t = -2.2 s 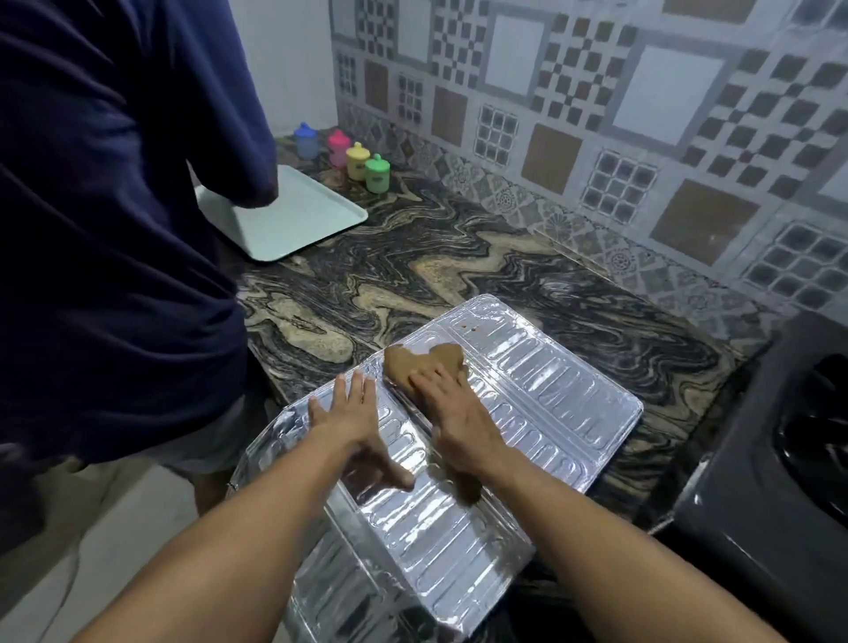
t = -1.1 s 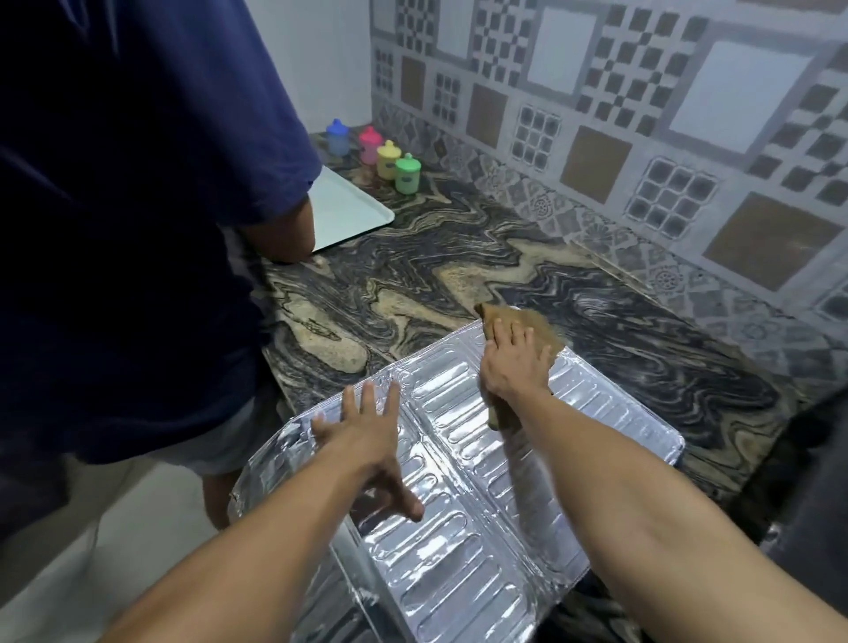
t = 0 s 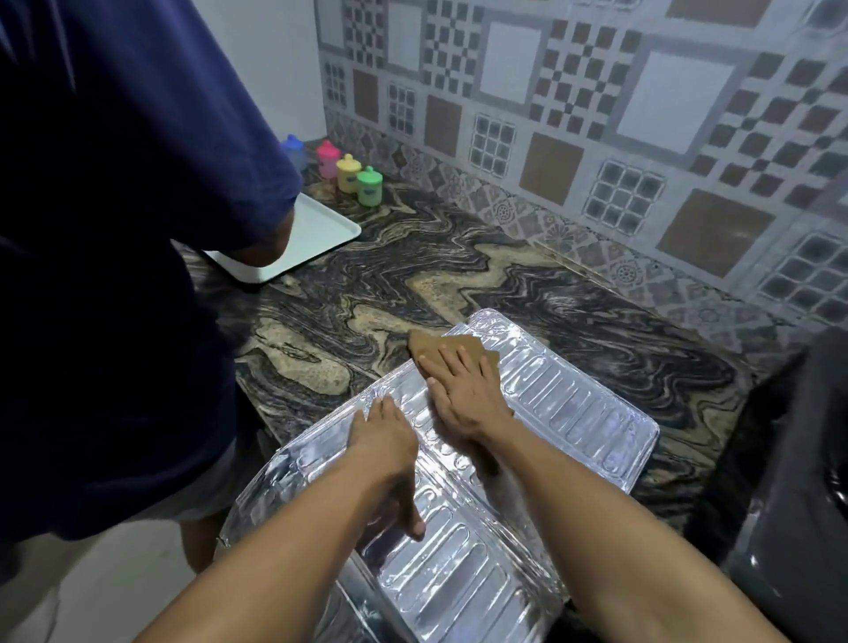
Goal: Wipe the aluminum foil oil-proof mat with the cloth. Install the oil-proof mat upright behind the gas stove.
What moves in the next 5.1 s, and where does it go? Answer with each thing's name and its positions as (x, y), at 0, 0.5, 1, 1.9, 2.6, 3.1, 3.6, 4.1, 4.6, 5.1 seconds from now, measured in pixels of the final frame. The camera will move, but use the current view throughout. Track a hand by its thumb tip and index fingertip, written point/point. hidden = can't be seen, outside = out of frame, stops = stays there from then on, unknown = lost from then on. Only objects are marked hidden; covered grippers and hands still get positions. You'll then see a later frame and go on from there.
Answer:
silver aluminum foil mat: (437, 544) (437, 544) (437, 544) (437, 544) (437, 544) (437, 544) (437, 544) (437, 544) (392, 508) (329, 561)
brown cloth: (450, 361) (516, 352) (500, 345) (537, 373) (574, 493) (502, 577) outside outside outside outside
left hand: (414, 520)/(394, 396) (421, 523)/(397, 400) (418, 523)/(398, 401) (422, 526)/(393, 400) (426, 529)/(401, 414) (426, 528)/(391, 398) (410, 502)/(359, 397) (405, 496)/(342, 392) (336, 390)/(322, 385) (405, 304)/(391, 293)
right hand: (433, 378)/(425, 354) (497, 377)/(506, 335) (471, 347)/(464, 329) (511, 359)/(528, 339) (563, 466)/(555, 433) (481, 557)/(466, 511) (484, 581)/(469, 564) (462, 636)/(451, 610) (589, 590)/(587, 577) (560, 625)/(569, 590)

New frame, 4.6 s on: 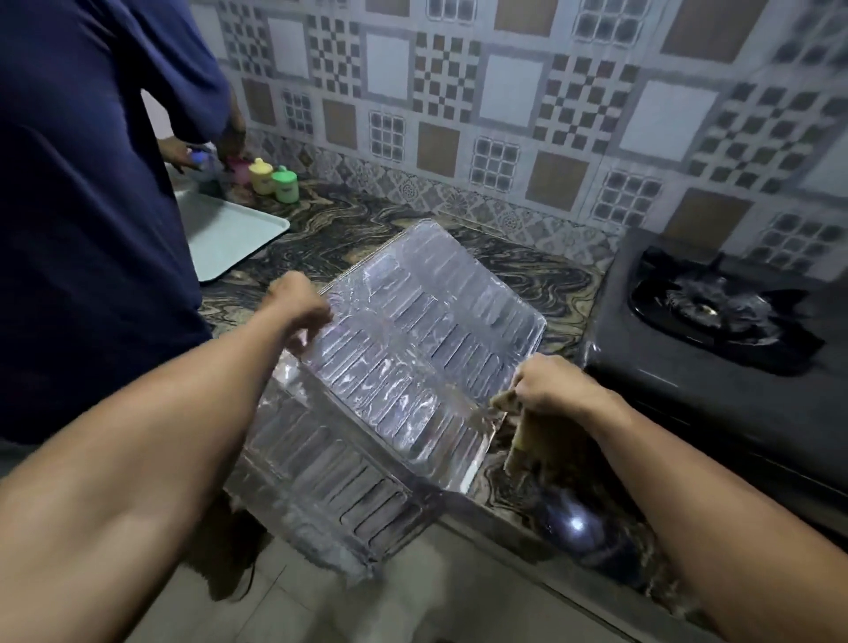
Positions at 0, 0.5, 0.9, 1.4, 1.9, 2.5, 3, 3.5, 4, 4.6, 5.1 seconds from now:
silver aluminum foil mat: (387, 384) (368, 379) (391, 348) (409, 326) (429, 227) (666, 92) outside outside (803, 194) (766, 206) (759, 197)
brown cloth: (541, 437) (530, 452) (653, 535) (653, 535) (653, 535) hidden hidden hidden hidden hidden hidden
left hand: (322, 326)/(311, 324) (373, 233)/(363, 226) (417, 178)/(398, 158) (465, 148)/(422, 148) (331, 214)/(322, 201) (462, 98)/(469, 91) (689, 45)/(656, 63) (724, 93)/(689, 106) (670, 151)/(662, 147) (684, 164)/(636, 152) (677, 160)/(667, 177)
right hand: (517, 394)/(516, 394) (507, 428)/(510, 416) (495, 172)/(476, 139) (480, 90)/(467, 86) outside outside outside outside outside outside outside

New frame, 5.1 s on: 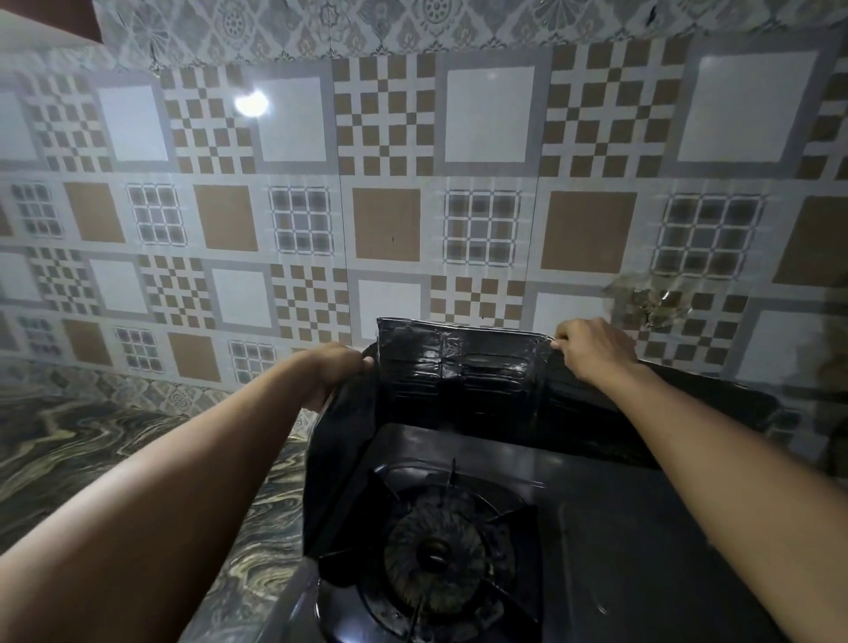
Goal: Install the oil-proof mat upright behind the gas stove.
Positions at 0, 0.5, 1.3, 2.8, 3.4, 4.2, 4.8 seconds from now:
silver aluminum foil mat: (477, 384) (473, 382) (476, 379) (473, 379) (474, 382) (458, 384) (458, 380)
left hand: (371, 368)/(367, 386) (371, 360)/(367, 381) (373, 347)/(352, 359) (365, 331)/(356, 341) (331, 357)/(321, 357) (358, 375)/(361, 399) (350, 333)/(373, 364)
right hand: (560, 337)/(564, 347) (541, 340)/(543, 338) (537, 333)/(535, 329) (541, 332)/(534, 332) (557, 335)/(543, 327) (533, 343)/(520, 331) (532, 343)/(524, 325)

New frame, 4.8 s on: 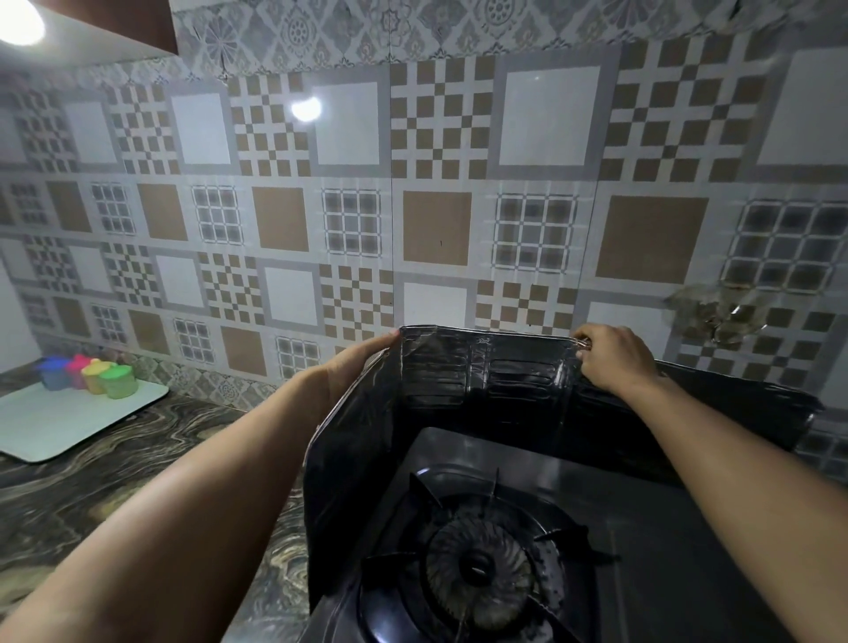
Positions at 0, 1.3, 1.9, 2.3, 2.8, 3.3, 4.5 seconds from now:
silver aluminum foil mat: (504, 388) (519, 379) (521, 383) (516, 385) (510, 385) (507, 383) (456, 407)
left hand: (398, 336)/(419, 368) (404, 356)/(394, 361) (424, 346)/(414, 349) (410, 370)/(415, 385) (393, 376)/(401, 394) (413, 339)/(415, 379) (303, 394)/(286, 409)
right hand: (582, 353)/(575, 334) (618, 341)/(596, 324) (569, 355)/(567, 351) (551, 383)/(548, 350) (532, 389)/(534, 347) (541, 387)/(539, 342) (478, 432)/(489, 381)

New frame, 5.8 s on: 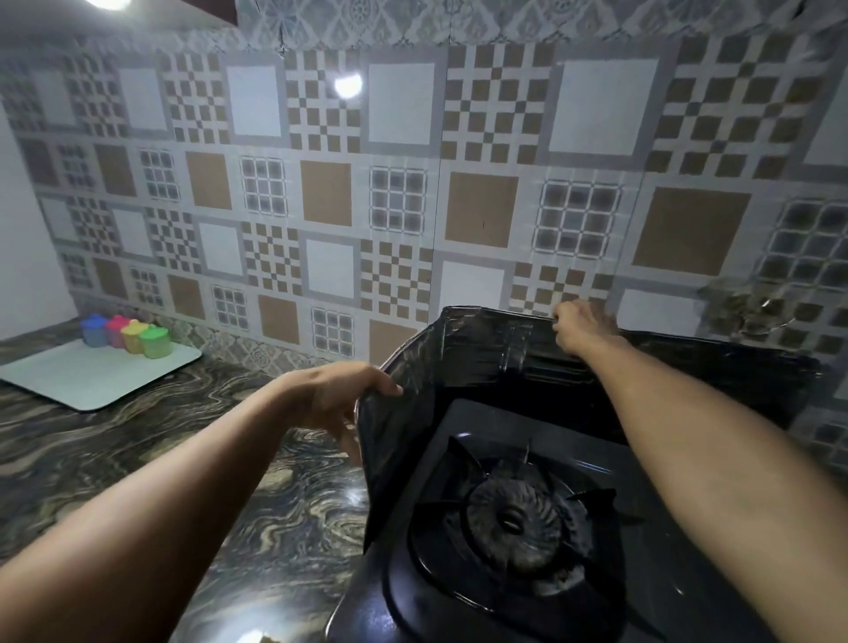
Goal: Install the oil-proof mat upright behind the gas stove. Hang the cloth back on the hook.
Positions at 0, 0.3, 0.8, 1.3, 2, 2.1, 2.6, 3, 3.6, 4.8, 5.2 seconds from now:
left hand: (395, 399)/(395, 420) (403, 394)/(413, 412) (410, 392)/(406, 408) (406, 359)/(390, 370) (384, 344)/(366, 349) (377, 343)/(360, 352) (264, 381)/(276, 402) outside outside (201, 475)/(180, 507) (273, 627)/(286, 567)
right hand: (571, 330)/(559, 326) (558, 324)/(541, 327) (547, 344)/(547, 315) (598, 340)/(584, 314) (593, 341)/(589, 310) (583, 341)/(582, 305) (442, 419)/(443, 393) outside outside (287, 591)/(281, 586) (343, 460)/(326, 474)

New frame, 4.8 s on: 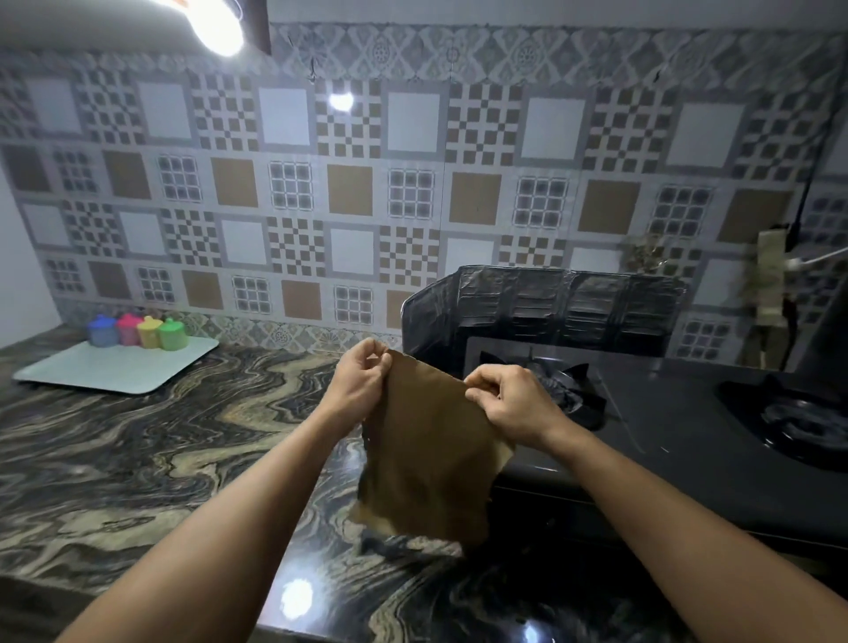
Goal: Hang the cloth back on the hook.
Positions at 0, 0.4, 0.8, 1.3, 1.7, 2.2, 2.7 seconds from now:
brown cloth: (427, 451) (487, 423) (578, 368) (636, 318) (627, 330) (663, 306) (647, 297)
left hand: (388, 353)/(389, 365) (472, 395)/(460, 380) (539, 373)/(534, 363) (597, 283)/(606, 276) (649, 281)/(663, 269) (620, 270)/(629, 267) (629, 273)/(645, 271)
right hand: (464, 390)/(458, 391) (505, 305)/(499, 311) (619, 237)/(607, 248) (713, 266)/(713, 277) (654, 312)/(649, 309) (696, 270)/(692, 262) (684, 273)/(657, 268)

